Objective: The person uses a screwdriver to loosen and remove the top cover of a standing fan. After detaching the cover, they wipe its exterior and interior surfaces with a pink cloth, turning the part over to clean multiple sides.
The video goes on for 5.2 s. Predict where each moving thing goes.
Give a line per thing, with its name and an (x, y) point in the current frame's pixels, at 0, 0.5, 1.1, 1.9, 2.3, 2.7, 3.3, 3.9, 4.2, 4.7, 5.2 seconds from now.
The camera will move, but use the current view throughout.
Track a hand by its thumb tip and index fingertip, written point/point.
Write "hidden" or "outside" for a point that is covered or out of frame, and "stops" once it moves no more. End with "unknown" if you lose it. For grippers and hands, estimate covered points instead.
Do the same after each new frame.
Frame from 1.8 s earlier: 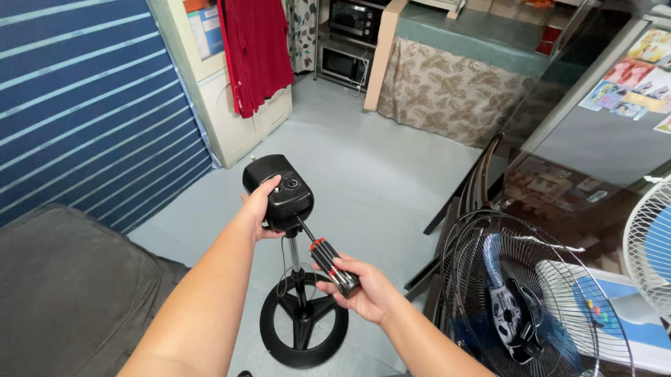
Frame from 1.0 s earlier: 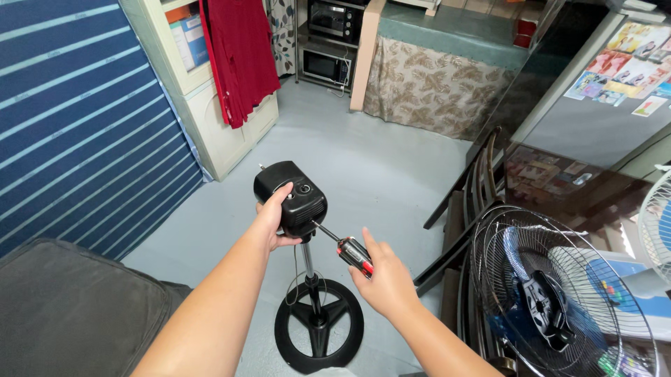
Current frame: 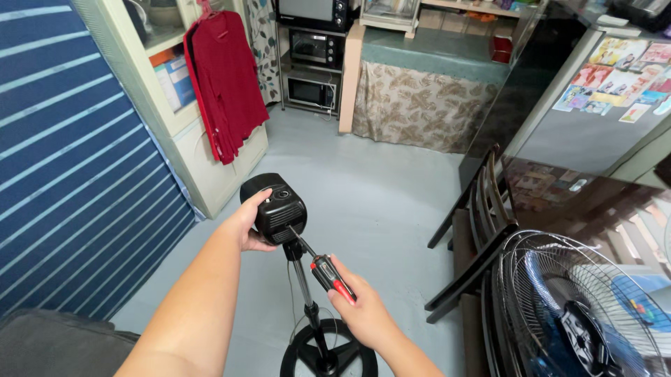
black and red screwdriver: (325, 272) (319, 258) (317, 176) (343, 166) (329, 184) (385, 104) (419, 20) outside outside outside outside
black fan motor cover: (274, 207) (283, 206) (286, 203) (295, 198) (276, 216) (332, 163) (316, 10) outside outside outside outside
black standing fan with motor and round base: (310, 308) (299, 312) (296, 304) (281, 254) (285, 249) (291, 243) (274, 163) (281, 130) (285, 127) (284, 122) (288, 144)
left hand: (270, 188)/(268, 207) (281, 187)/(282, 208) (286, 191)/(283, 214) (302, 240)/(271, 197) (315, 237)/(297, 207) (330, 215)/(318, 176) (297, 56)/(306, 53) outside/(303, 11) (303, 2)/(304, 8) (301, 8)/(301, 4) (312, 38)/(302, 27)
right hand: (331, 292)/(334, 255) (322, 273)/(326, 242) (306, 207)/(316, 195) (323, 179)/(329, 174) (307, 194)/(316, 192) (361, 117)/(365, 122) (405, 47)/(416, 52) (388, 40)/outside (368, 27)/outside (334, 13)/outside (390, 60)/outside

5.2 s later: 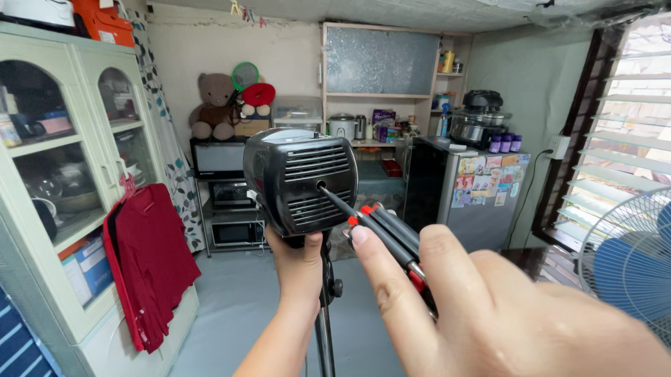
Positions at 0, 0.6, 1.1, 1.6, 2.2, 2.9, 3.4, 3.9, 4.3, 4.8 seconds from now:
black and red screwdriver: (386, 232) (423, 376) outside outside outside outside outside outside outside outside
black fan motor cover: (302, 180) (340, 311) (338, 375) outside outside outside outside stops
black standing fan with motor and round base: (326, 346) outside outside outside outside stops
left hand: (317, 234)/(281, 211) (367, 355)/(323, 327) outside outside outside outside outside outside outside outside
right hand: (456, 281)/(385, 240) outside/(411, 361) outside outside outside outside outside outside outside outside

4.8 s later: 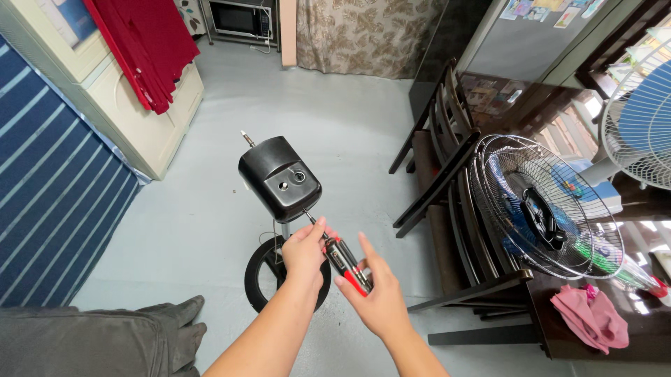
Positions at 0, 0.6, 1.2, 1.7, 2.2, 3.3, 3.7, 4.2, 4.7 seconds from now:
left hand: (322, 219)/(325, 225) (319, 218)/(323, 221) (321, 215)/(323, 220) (311, 216)/(318, 213) (312, 212)/(317, 214) (311, 216)/(318, 218) (311, 219)/(319, 219) (313, 221)/(319, 222) (315, 220)/(316, 225)
right hand: (345, 281)/(361, 242) (345, 278)/(361, 243) (343, 273)/(361, 263) (353, 263)/(336, 272) (342, 275)/(359, 236) (340, 271)/(345, 237) (358, 254)/(339, 266) (353, 261)/(339, 262) (338, 272)/(347, 261)

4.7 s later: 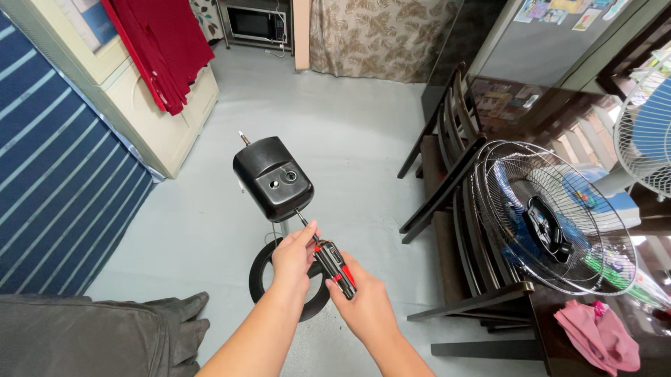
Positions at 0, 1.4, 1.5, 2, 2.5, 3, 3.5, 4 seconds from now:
right hand: (331, 278)/(341, 267) (346, 259)/(337, 255) (348, 258)/(330, 261) (342, 264)/(333, 258) (338, 268)/(335, 251) (332, 274)/(339, 248) (331, 281)/(341, 249) (333, 284)/(338, 246)

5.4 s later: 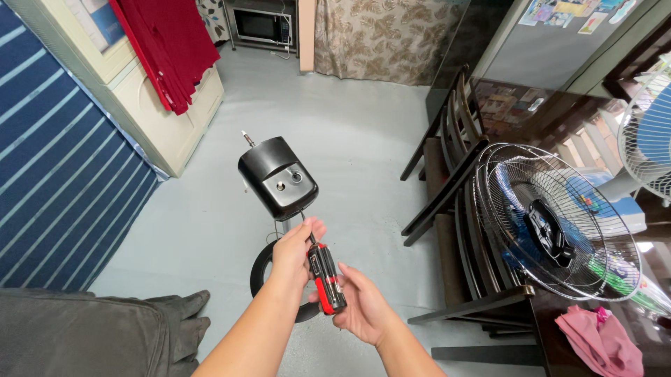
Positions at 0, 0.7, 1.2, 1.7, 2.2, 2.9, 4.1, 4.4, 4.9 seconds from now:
black and red screwdriver: (323, 271) (327, 267) (350, 283) (430, 349) (465, 339) (568, 298) outside (662, 189) (645, 196)
black fan motor cover: (278, 178) (278, 177) (291, 192) (348, 237) (396, 221) (465, 160) (503, 201) stops
left hand: (308, 222)/(314, 221) (287, 191)/(267, 212) (300, 207)/(309, 210) (340, 239)/(361, 250) (364, 212)/(404, 230) (421, 171)/(456, 185) (446, 177)/(476, 178) (444, 176)/(475, 179) (446, 173)/(482, 178)
right hand: (341, 265)/(324, 278) (327, 285)/(337, 264) (351, 309)/(348, 275) (428, 375)/(418, 338) (458, 356)/(448, 323) (557, 303)/(551, 292) (664, 217)/(625, 186) (648, 217)/(609, 185) (632, 225)/(593, 192)

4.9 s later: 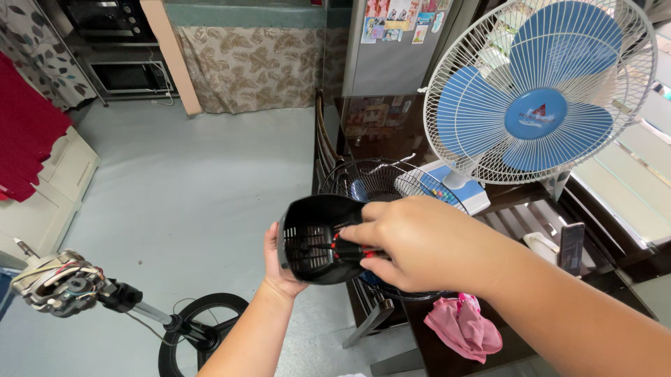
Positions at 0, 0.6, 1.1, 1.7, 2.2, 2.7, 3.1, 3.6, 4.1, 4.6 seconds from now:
black and red screwdriver: (350, 249) (412, 192) (439, 244) (434, 261) stops
black fan motor cover: (321, 239) (314, 220) (320, 212) (318, 201) (326, 194) (382, 206) (407, 211) (458, 227) (395, 219) (361, 222)
left hand: (274, 221)/(310, 216) (268, 218)/(302, 207) (281, 219)/(318, 209) (279, 216)/(322, 201) (289, 214)/(339, 209) (347, 218)/(391, 218) (380, 217)/(415, 212) (421, 220)/(463, 228) (361, 218)/(394, 218) (333, 224)/(362, 222)
right hand: (370, 268)/(342, 238) (433, 205)/(417, 178) (433, 256)/(446, 237) (343, 258)/(343, 252) (338, 257)/(337, 246) (381, 267)/(390, 260) (448, 251)/(437, 246) (453, 252)/(438, 244) (496, 240)/(489, 235) (473, 237)/(472, 233)

